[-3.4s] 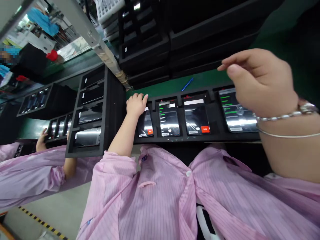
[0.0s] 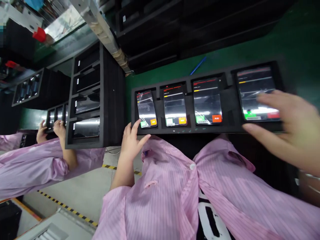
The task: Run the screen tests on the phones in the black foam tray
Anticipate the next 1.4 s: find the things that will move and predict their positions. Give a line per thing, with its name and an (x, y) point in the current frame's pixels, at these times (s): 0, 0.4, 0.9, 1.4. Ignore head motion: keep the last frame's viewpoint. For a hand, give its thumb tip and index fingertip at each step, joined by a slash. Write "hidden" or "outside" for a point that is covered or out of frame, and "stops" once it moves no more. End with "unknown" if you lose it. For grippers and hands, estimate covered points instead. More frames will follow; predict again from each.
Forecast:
left hand: (148, 135)/(139, 120) (169, 137)/(163, 121) (174, 134)/(166, 118) (176, 123)/(167, 108)
right hand: (244, 131)/(253, 97) (203, 137)/(200, 122) (244, 126)/(245, 114) (203, 128)/(205, 113)

